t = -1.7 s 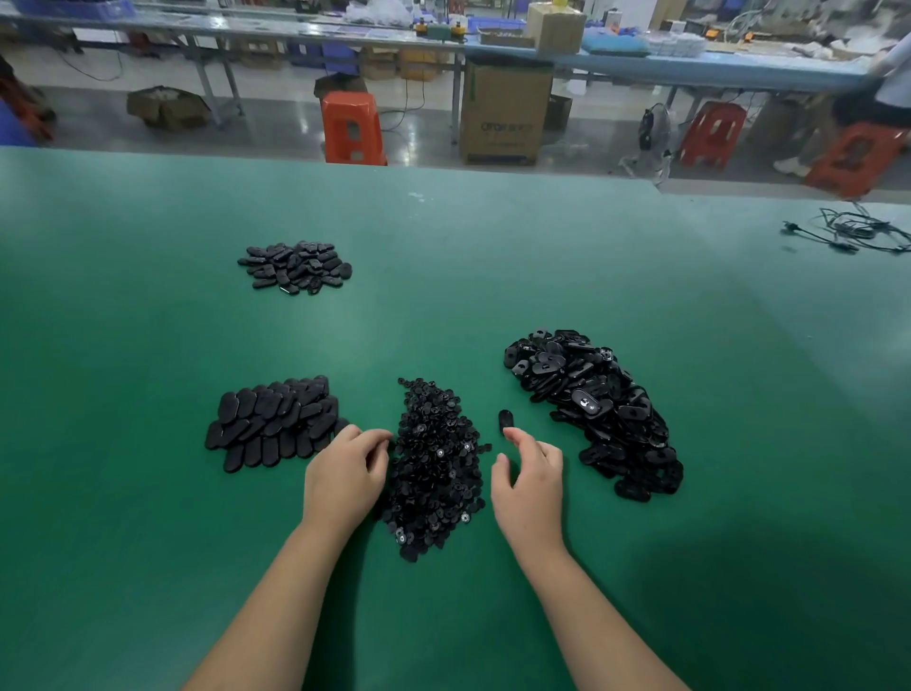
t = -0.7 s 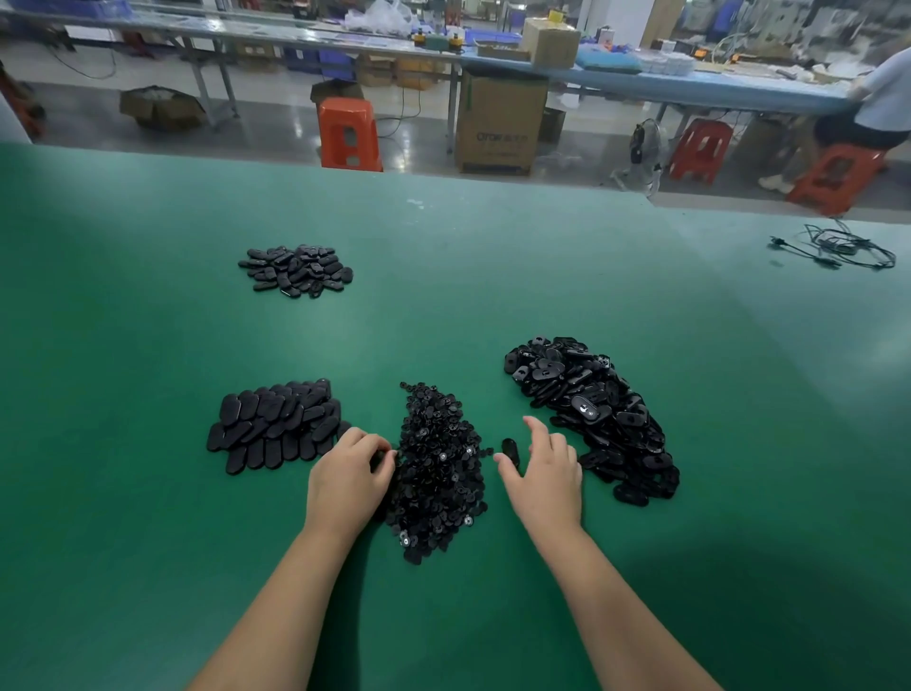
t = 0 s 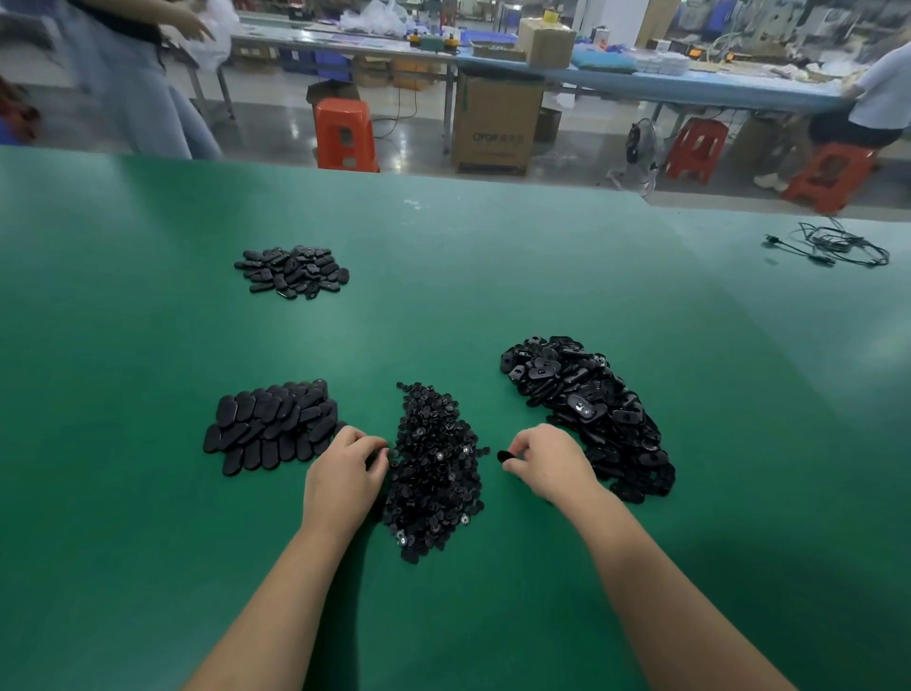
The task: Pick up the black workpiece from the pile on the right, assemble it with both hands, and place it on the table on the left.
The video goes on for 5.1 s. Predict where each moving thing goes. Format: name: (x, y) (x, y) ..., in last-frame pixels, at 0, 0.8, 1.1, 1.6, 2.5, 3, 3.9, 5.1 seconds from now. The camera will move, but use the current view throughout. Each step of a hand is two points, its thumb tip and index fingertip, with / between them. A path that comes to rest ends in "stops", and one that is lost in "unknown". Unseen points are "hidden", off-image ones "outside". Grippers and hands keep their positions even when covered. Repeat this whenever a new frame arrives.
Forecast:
left hand: (381, 452)/(382, 449) (375, 452)/(376, 441) (374, 449)/(376, 443) (425, 425)/(428, 419) (483, 444)/(489, 444) (488, 443)/(493, 444) (501, 449)/(503, 438) (502, 445)/(508, 439)

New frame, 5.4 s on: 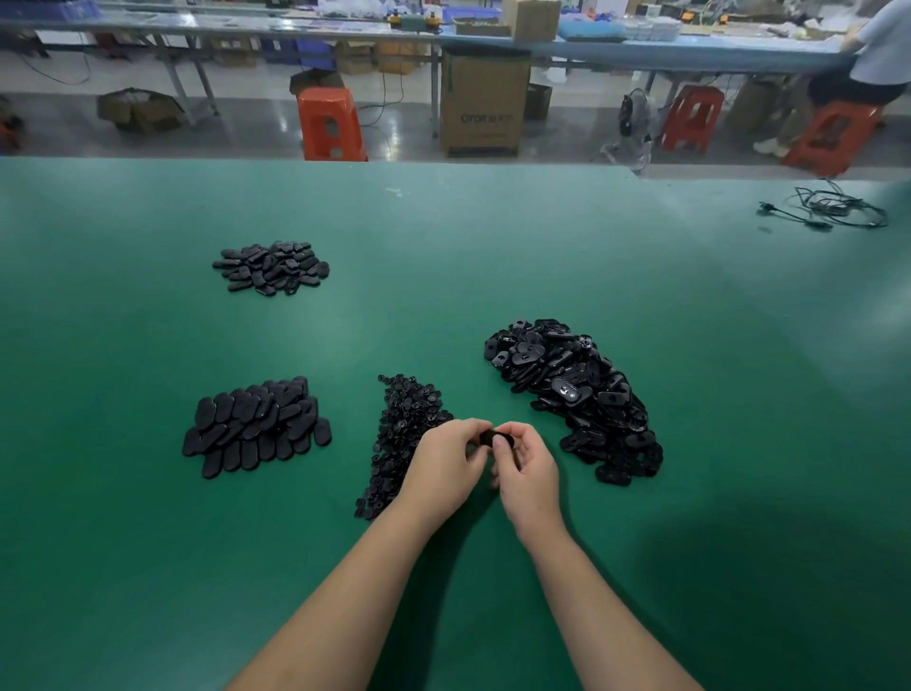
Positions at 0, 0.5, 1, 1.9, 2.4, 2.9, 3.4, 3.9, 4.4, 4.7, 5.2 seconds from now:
black oval plastic workpiece: (497, 437) (367, 413) (272, 432) (281, 433) stops
black oval plastic workpiece: hidden hidden hidden hidden hidden hidden (559, 387) (521, 431) (521, 435) (516, 419) (479, 432)
left hand: (481, 441)/(490, 421) (365, 427)/(358, 407) (278, 443)/(261, 417) (370, 441)/(369, 443) (372, 444)/(372, 449) (371, 442)/(371, 448) (362, 435)/(365, 442) (360, 433)/(363, 443) (360, 439)/(367, 428) (361, 440)/(367, 433) (363, 442)/(370, 439)
right hand: (495, 441)/(493, 438) (498, 439)/(490, 433) (495, 441)/(486, 436) (493, 444)/(481, 442) (549, 402)/(541, 396) (563, 394)/(567, 386) (554, 394)/(558, 385) (517, 432)/(527, 422) (522, 438)/(527, 431) (516, 424)/(516, 411) (480, 438)/(471, 432)

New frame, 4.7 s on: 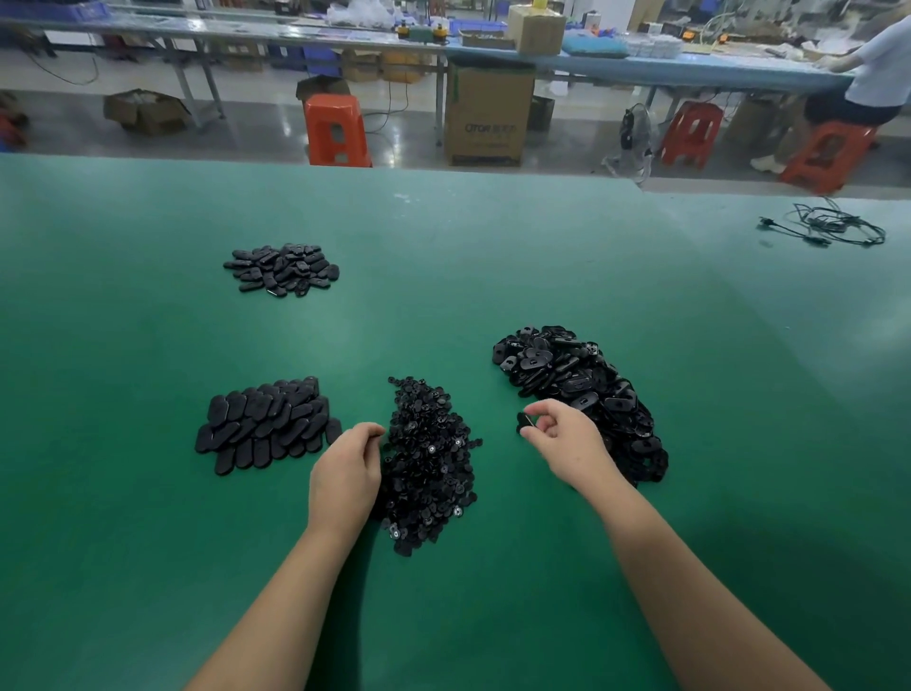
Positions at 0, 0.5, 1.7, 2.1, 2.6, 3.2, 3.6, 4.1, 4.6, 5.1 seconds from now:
black oval plastic workpiece: (525, 422) (489, 434) (492, 442) (486, 439) (493, 441) (495, 439) (483, 440) (258, 426) stops
left hand: (373, 440)/(378, 433) (375, 442)/(382, 439) (475, 438)/(484, 440) (480, 438)/(477, 421) (482, 445)/(486, 443) (482, 438)/(486, 436) (473, 443)/(474, 429) (273, 418)/(255, 428) (338, 426)/(338, 425) (386, 441)/(383, 444)
right hand: (525, 427)/(525, 414) (490, 439)/(482, 433) (489, 452)/(485, 435) (493, 451)/(485, 435) (494, 447)/(486, 440) (496, 446)/(491, 438) (498, 440)/(496, 432) (498, 443)/(490, 442) stops

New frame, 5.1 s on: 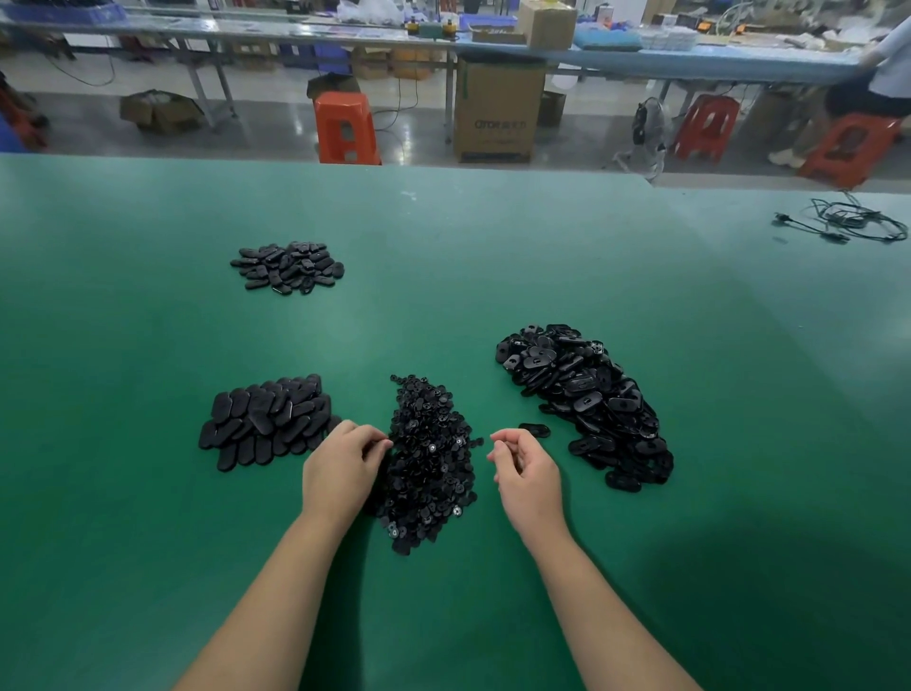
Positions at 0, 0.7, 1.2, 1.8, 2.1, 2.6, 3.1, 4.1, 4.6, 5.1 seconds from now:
black oval plastic workpiece: (535, 430) (529, 428) (511, 426) (498, 439) (491, 440) (495, 434) (496, 439) (502, 438) (499, 440) (465, 425)
left hand: (386, 439)/(384, 442) (371, 436)/(367, 445) (370, 438)/(366, 421) (366, 437)/(372, 426) (383, 431)/(387, 429) (475, 434)/(485, 434) (478, 437)/(485, 439) (491, 437)/(489, 441) (483, 441)/(488, 429) (458, 431)/(454, 418)
right hand: (498, 446)/(489, 445) (524, 436)/(524, 418) (523, 419)/(518, 421) (510, 437)/(500, 438) (504, 439)/(496, 436) (503, 445)/(500, 440) (500, 447)/(492, 440) (502, 444)/(494, 436) (499, 444)/(494, 438) (505, 437)/(499, 429)

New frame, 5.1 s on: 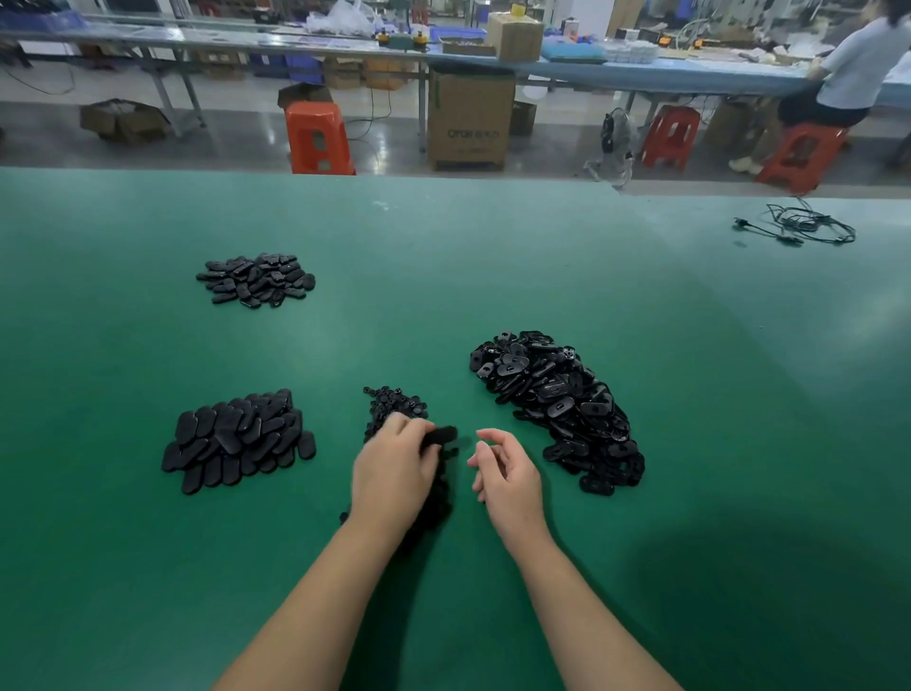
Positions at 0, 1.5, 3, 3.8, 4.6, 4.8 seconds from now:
black oval plastic workpiece: (440, 436) (225, 445) stops
black oval plastic workpiece: hidden hidden (513, 441) (475, 447) (483, 442) (482, 441)
left hand: (433, 443)/(429, 429) (367, 445)/(367, 449) (359, 446)/(363, 445) (349, 461)/(360, 449) (359, 433)/(363, 430) (390, 431)/(397, 422)
right hand: (481, 446)/(475, 439) (474, 454)/(462, 457) (521, 434)/(516, 423) (480, 453)/(478, 425) (486, 447)/(485, 447) (487, 446)/(483, 450)

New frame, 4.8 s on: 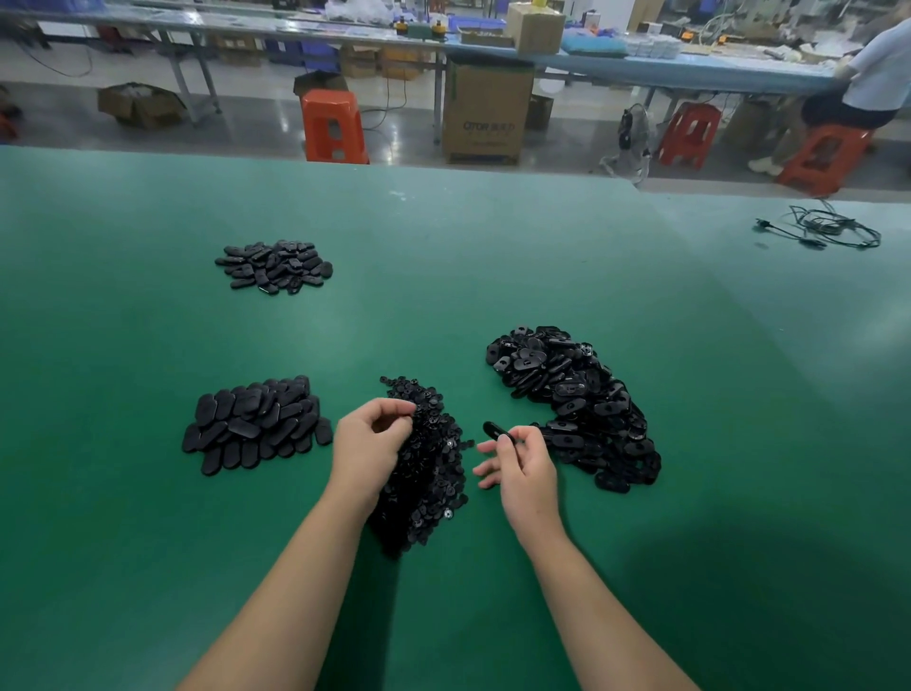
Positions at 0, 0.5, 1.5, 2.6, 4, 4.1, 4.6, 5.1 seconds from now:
black oval plastic workpiece: (498, 433) (496, 434) (495, 437) (496, 438) (329, 396) (269, 408) (259, 406) (250, 404)
left hand: (407, 420)/(415, 411) (463, 429)/(473, 420) (474, 437)/(485, 439) (485, 443)/(486, 441) (332, 402)/(323, 400) (286, 404)/(273, 404) (283, 402)/(285, 402) (366, 455)/(381, 440)
right hand: (503, 439)/(499, 443) (501, 441)/(490, 428) (492, 447)/(482, 437) (501, 440)/(492, 444) (495, 437)/(486, 438) (495, 437)/(486, 440) (495, 441)/(482, 443) (495, 444)/(480, 446)

